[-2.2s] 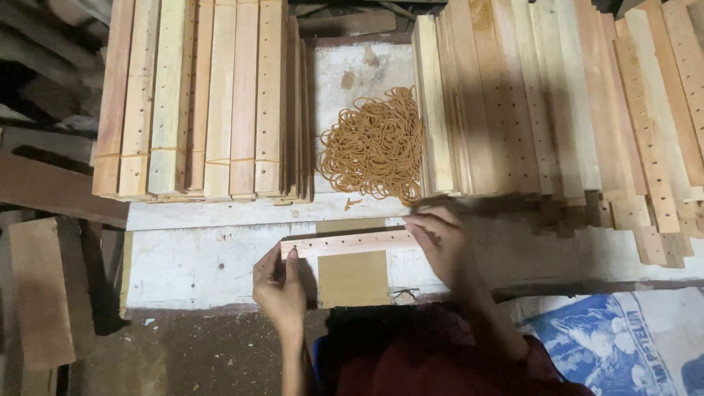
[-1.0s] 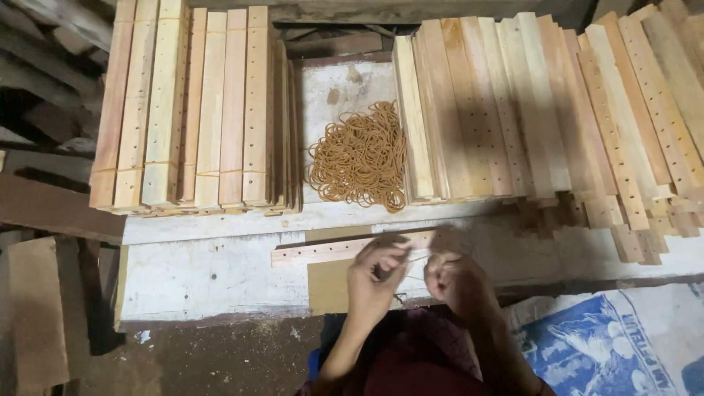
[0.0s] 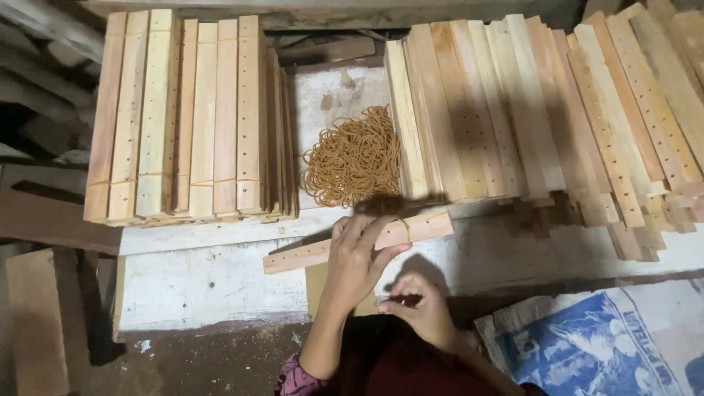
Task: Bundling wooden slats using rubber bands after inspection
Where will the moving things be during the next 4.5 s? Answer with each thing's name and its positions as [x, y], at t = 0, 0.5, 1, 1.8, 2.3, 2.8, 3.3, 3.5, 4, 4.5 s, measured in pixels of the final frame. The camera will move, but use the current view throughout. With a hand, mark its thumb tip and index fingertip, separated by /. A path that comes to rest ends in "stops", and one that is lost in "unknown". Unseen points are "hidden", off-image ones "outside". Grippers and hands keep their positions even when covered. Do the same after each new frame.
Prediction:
pinkish drilled wooden slat bundle: [359, 242] [360, 245] [356, 243] [363, 264] [362, 268] [361, 269] [364, 267] [367, 266] [401, 268] [362, 270]
tan rubber band: [407, 233] [416, 234] [422, 287] [430, 266] [428, 272] [427, 273] hidden hidden hidden [291, 295]
left hand: [407, 246]/[393, 215] [412, 247]/[401, 212] [409, 242]/[402, 214] [420, 280]/[419, 254] [417, 285]/[412, 258] [416, 286]/[411, 262] [362, 300]/[356, 287] [358, 291]/[352, 280] [412, 297]/[389, 263] [366, 273]/[372, 258]
right hand: [387, 303]/[397, 287] [416, 254]/[423, 251] [438, 334]/[419, 335] [443, 259]/[444, 248] [427, 283]/[419, 256] [415, 285]/[412, 258] [372, 281]/[364, 252] [373, 278]/[366, 255] [399, 297]/[395, 276] [449, 250]/[454, 238]

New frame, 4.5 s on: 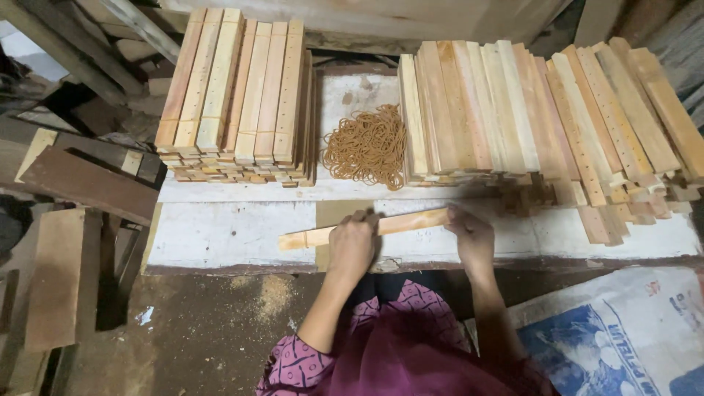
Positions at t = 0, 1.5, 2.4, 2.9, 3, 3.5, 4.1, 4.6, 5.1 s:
pinkish drilled wooden slat bundle: [368, 228] [354, 227] [361, 232] [363, 225] [360, 221] [359, 223] [366, 237] [364, 243] [376, 248]
tan rubber band: [306, 239] [304, 234] [307, 238] [301, 232] [301, 230] [299, 232] [306, 237] [306, 239] [322, 208]
tan rubber band: hidden [412, 229] [445, 219] [416, 221] [414, 234] [423, 222] [427, 233] [420, 242] [422, 283]
left hand: [372, 233]/[378, 221] [405, 224]/[407, 208] [412, 238]/[406, 218] [415, 230]/[413, 201] [415, 223]/[413, 199] [413, 221]/[407, 200] [419, 249]/[416, 224] [414, 259]/[412, 234] [400, 287]/[417, 271]
right hand: [445, 218]/[449, 211] [430, 225]/[425, 210] [435, 240]/[438, 203] [405, 234]/[407, 213] [402, 246]/[407, 237] [460, 235]/[447, 224] [433, 233]/[430, 222] [422, 259]/[414, 235] [433, 284]/[424, 279]

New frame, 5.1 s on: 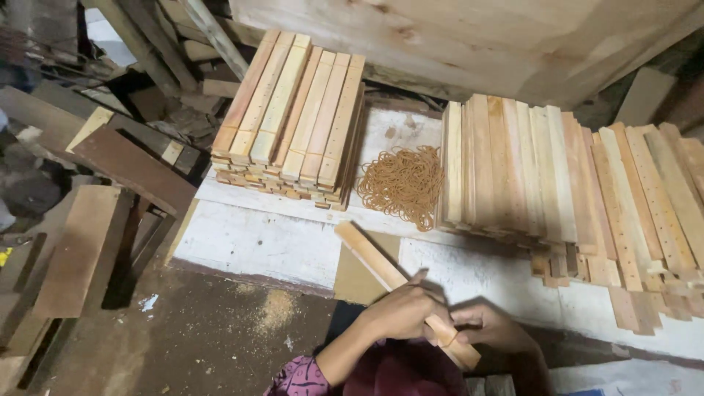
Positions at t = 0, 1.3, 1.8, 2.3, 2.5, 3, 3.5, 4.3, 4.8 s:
pinkish drilled wooden slat bundle: [405, 293] [297, 90] [310, 103] stops
pale wooden slat bundle: [630, 198] [630, 198] [630, 198] [630, 198] [630, 198] [630, 198] [630, 198] [637, 209] [632, 232]
single tan drilled wooden slat: [616, 216] [616, 216] [616, 216] [616, 216] [616, 216] [616, 216] [600, 212] [548, 197] [546, 200]
tan rubber band: [451, 340] hidden hidden [319, 139] stops
left hand: [426, 339]/[446, 325] [279, 127]/[288, 120] [311, 149]/[318, 140] [529, 297]/[552, 286] [595, 308]/[613, 289] [617, 307]/[614, 291] [620, 290]/[615, 270] [599, 287]/[595, 281] [645, 295]/[624, 284]
right hand: [459, 342]/[448, 334] [291, 134]/[308, 110] [318, 171]/[320, 142] [539, 305]/[533, 299] [625, 314]/[638, 304] [643, 297]/[650, 300] [612, 296]/[622, 295] [637, 278]/[666, 270] [617, 316]/[638, 311]

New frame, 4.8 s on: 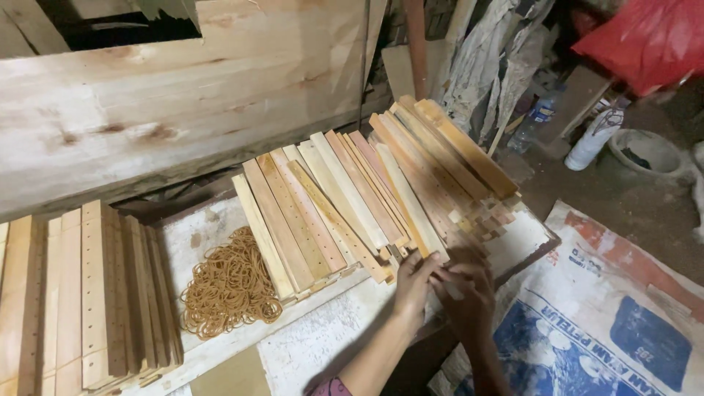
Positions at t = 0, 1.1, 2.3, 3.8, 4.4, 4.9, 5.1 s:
pale wooden slat bundle: [409, 201] [430, 266] [274, 367] [263, 392] [264, 394] outside [258, 392]
left hand: [436, 257]/[428, 249] [444, 324]/[447, 320] outside outside [296, 367]/[281, 349] stops
right hand: [437, 281]/[444, 270] [448, 271]/[432, 263] [321, 331]/[324, 297] [321, 350]/[324, 320] [322, 346]/[321, 319] [235, 332]/[226, 340] [222, 333]/[221, 343]

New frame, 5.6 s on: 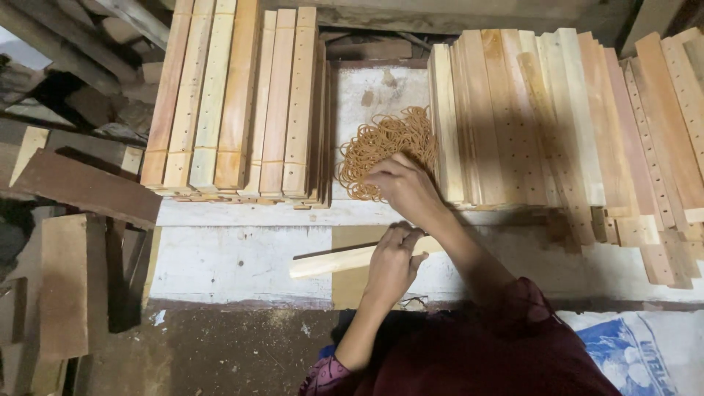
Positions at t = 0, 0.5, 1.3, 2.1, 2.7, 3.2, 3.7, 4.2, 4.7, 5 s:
pale wooden slat bundle: [376, 254] [375, 253] [378, 257] [381, 258] [385, 270] [380, 270] [381, 268] [415, 269] [374, 258] [370, 259]
tan rubber band: hidden [372, 190] [462, 242] [444, 251] [456, 269] [449, 268] [437, 304] [424, 345] [302, 272] [304, 272]
left hand: [427, 258]/[422, 235] [426, 257]/[421, 234] [426, 260]/[419, 238] [423, 258]/[414, 236] [434, 280]/[426, 258] [429, 280]/[424, 255] [384, 296]/[381, 288] [433, 295]/[408, 263] [373, 263]/[382, 250] [373, 265]/[379, 249]
right hand: [377, 181]/[369, 183] [376, 193]/[377, 190] [447, 255]/[458, 230] [481, 277]/[473, 253] [469, 277]/[467, 250] [441, 281]/[441, 258] [396, 282]/[382, 254] [420, 297]/[417, 272] [467, 241]/[463, 230] [454, 241]/[450, 232]

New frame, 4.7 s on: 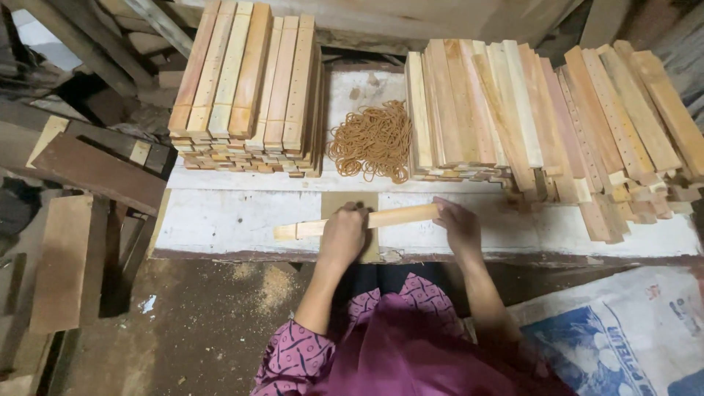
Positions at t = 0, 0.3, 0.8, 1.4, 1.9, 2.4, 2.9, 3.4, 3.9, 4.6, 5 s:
pale wooden slat bundle: [361, 222] [357, 224] [352, 223] [353, 220] [360, 222] [354, 213] [359, 229] [358, 229] [362, 230] [376, 174] [270, 64]
tan rubber band: [297, 231] [298, 233] [293, 232] [295, 228] [297, 230] [291, 229] [297, 235] [299, 234] [304, 233] [346, 111] hidden
tan rubber band: hidden hidden [375, 166] [431, 222] [431, 214] [411, 210] [423, 224] [416, 223] [417, 227] [400, 226] [271, 107]
left hand: [359, 226]/[368, 216] [360, 230]/[365, 218] [365, 230]/[360, 203] [424, 228]/[421, 206] [414, 227]/[411, 206] [407, 209]/[403, 191] [415, 229]/[414, 208] [406, 236]/[404, 215] [405, 240]/[405, 216] [365, 204]/[400, 195] [258, 95]/[274, 83]
right hand: [440, 203]/[437, 199] [429, 205]/[427, 200] [373, 174]/[375, 171] [435, 221]/[441, 223] [419, 228]/[422, 195] [439, 257]/[435, 262] [435, 216]/[429, 210] [422, 236]/[417, 214] [417, 240]/[411, 220] [413, 227]/[401, 209] [276, 103]/[287, 85]

